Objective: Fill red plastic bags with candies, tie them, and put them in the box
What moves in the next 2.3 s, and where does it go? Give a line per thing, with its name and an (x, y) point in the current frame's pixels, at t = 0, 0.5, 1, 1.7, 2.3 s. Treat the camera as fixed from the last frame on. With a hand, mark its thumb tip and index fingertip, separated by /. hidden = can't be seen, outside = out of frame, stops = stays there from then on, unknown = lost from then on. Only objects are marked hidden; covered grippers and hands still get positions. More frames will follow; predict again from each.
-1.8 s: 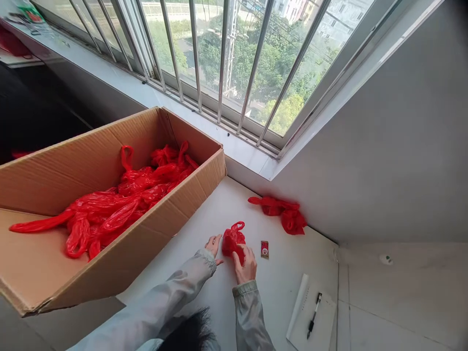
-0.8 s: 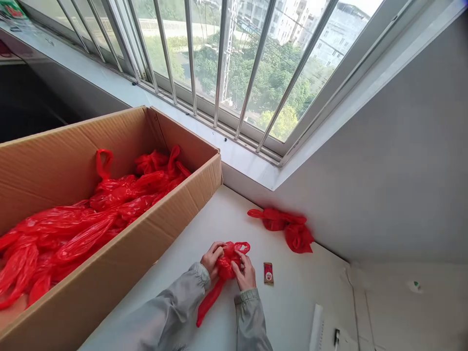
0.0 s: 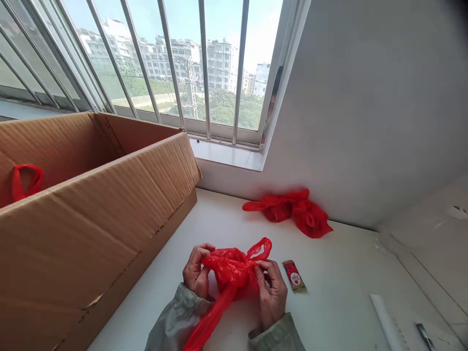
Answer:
red plastic bag of candies: (233, 272) (244, 286) (240, 286) (236, 279) (239, 276)
left hand: (211, 259)/(211, 263) (247, 285)/(255, 276) (235, 275)/(231, 277) (217, 273)/(219, 251) (225, 259)/(223, 259)
right hand: (257, 268)/(252, 267) (258, 272)/(251, 268) (262, 269)/(256, 268) (273, 264)/(265, 255) (266, 260)/(261, 257)

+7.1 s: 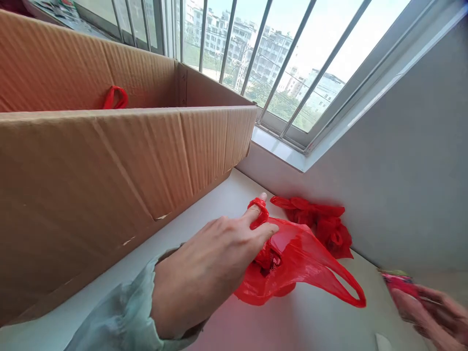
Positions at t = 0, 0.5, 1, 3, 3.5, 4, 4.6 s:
red plastic bag of candies: hidden (269, 252) (262, 253) hidden (269, 259) (270, 267) (270, 267)
shiny red and gold wrapped candy: hidden hidden hidden hidden hidden (270, 242) (289, 243)

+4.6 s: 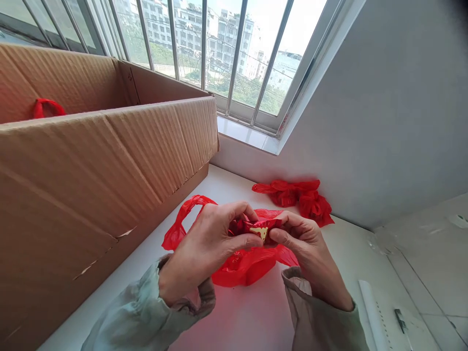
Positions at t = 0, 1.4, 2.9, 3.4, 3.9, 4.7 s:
red plastic bag of candies: (241, 259) (241, 259) (231, 251) (230, 255) (245, 232) (251, 228)
left hand: (258, 237)/(254, 234) (254, 236)/(249, 243) unknown
right hand: (268, 231)/(269, 234) (258, 233)/(256, 234) (247, 243)/(247, 245) (260, 247)/(252, 232) (272, 258)/(263, 231) (227, 231)/(220, 225)

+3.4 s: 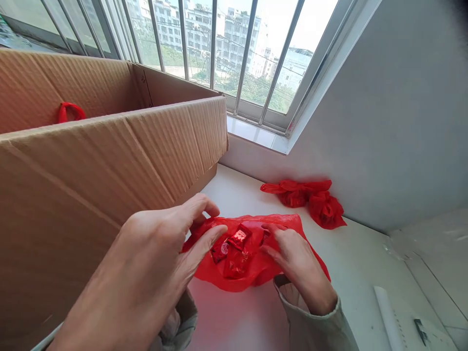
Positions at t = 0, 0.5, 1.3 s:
red plastic bag of candies: (241, 253) (258, 231) (262, 228)
left hand: (220, 225)/(216, 222) (225, 195)/(221, 175) (237, 226)/(255, 197)
right hand: (269, 247)/(261, 231) (282, 258)/(272, 231) (236, 230)/(229, 223)

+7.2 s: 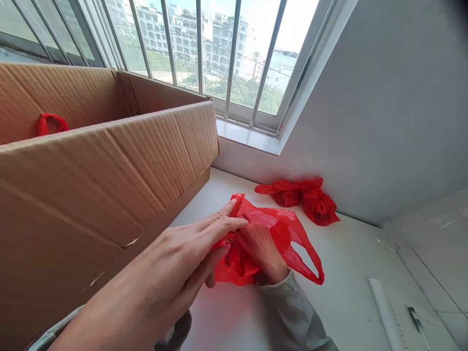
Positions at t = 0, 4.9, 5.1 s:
red plastic bag of candies: (252, 240) (257, 273) (244, 274)
left hand: (223, 251)/(245, 221) (255, 222)/(263, 227) (254, 204)/(270, 219)
right hand: (238, 228)/(229, 225) (289, 223)/(287, 228) (297, 236)/(298, 240)

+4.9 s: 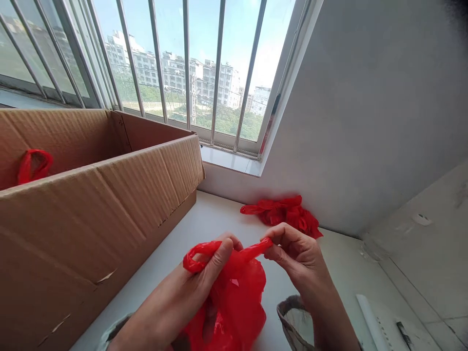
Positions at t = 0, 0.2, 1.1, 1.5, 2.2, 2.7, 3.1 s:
red plastic bag of candies: (234, 297) (219, 298) (233, 330) (229, 307) (229, 313) (235, 291) (241, 300)
left hand: (232, 245)/(243, 249) (229, 228)/(248, 241) (252, 292)/(240, 319) (230, 259)/(228, 284) (176, 329)/(166, 339) (180, 305)/(170, 307) (187, 289)/(179, 291)
right hand: (262, 243)/(262, 248) (268, 255)/(269, 259) (249, 293)/(228, 251) (253, 260)/(236, 254) (262, 271)/(261, 279) (280, 247)/(280, 255) (278, 242)/(271, 239)

